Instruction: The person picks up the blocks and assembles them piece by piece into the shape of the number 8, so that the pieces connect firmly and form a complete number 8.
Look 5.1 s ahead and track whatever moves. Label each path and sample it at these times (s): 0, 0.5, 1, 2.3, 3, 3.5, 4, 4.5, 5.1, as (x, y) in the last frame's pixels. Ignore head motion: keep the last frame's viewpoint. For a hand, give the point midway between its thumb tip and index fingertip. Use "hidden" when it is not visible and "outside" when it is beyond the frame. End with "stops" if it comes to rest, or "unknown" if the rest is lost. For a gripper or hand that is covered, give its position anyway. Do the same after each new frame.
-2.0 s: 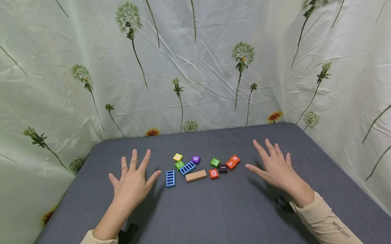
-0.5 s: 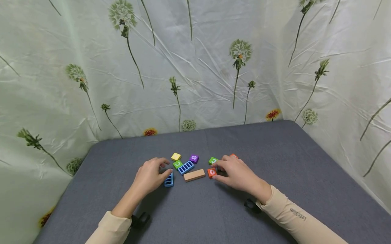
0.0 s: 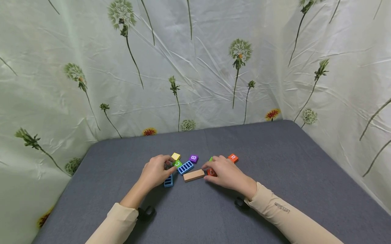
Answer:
long plain wooden block: (194, 176) (193, 176) (194, 176) (196, 185) (197, 185) (197, 185) (197, 185) (197, 187) (199, 191)
green letter C tile: (178, 164) (178, 164) (177, 164) (176, 167) (175, 165) (175, 164) (174, 164) (182, 175) (184, 182)
left hand: (173, 167) (174, 167) (174, 167) (172, 168) (172, 167) (171, 171) (171, 170) (176, 181) (179, 188)
right hand: (202, 176) (199, 175) (200, 177) (203, 186) (204, 186) (204, 186) (203, 186) (205, 188) (206, 192)

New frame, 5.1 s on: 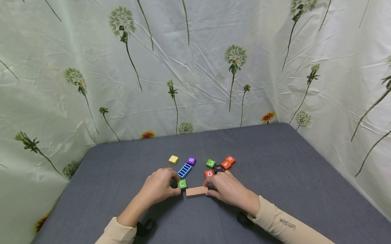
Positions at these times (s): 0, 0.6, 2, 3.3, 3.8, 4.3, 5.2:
right hand: (204, 193) (206, 196) (205, 196) (208, 185) (211, 176) stops

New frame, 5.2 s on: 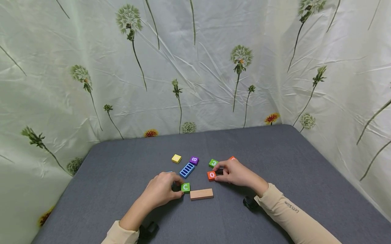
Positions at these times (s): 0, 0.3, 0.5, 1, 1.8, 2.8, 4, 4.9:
red-orange number 0 tile: (211, 176) (212, 179) (212, 181) (214, 183) stops
left hand: (181, 193) (181, 192) (181, 193) (181, 193) (181, 193) (181, 192) (181, 193) (172, 165)
right hand: (213, 178) (213, 181) (213, 183) (215, 185) stops

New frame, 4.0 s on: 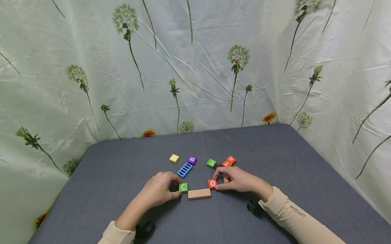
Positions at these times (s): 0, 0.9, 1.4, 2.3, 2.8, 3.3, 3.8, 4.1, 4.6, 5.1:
yellow square tile: (174, 159) (174, 159) (175, 158) (175, 158) (175, 158) (175, 158) (174, 155) (175, 157) (178, 164) (177, 175)
left hand: (179, 193) (170, 165) (171, 160) (171, 159) (170, 160) (170, 160) (169, 158) (170, 160) (173, 168) (172, 180)

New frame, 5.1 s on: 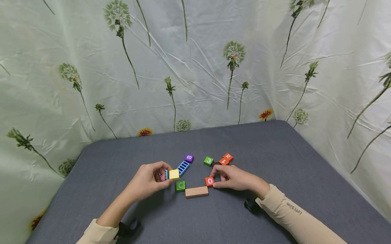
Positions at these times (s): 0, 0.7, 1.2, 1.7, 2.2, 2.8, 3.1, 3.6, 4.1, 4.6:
yellow square tile: (174, 174) (175, 192) (178, 200) stops
left hand: (169, 179) (171, 196) (174, 205) stops

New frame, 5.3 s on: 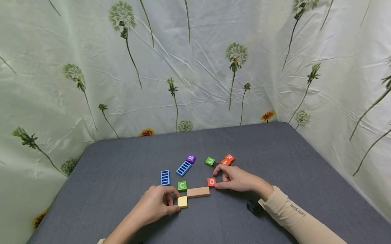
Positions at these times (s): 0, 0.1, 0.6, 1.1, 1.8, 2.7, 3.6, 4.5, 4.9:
black minus sign tile: (216, 167) (216, 167) (216, 167) (216, 167) (216, 167) (217, 167) (220, 174) stops
right hand: (214, 183) (213, 183) (213, 183) (215, 180) (223, 165) (217, 168) (221, 175) (221, 181) (222, 180)

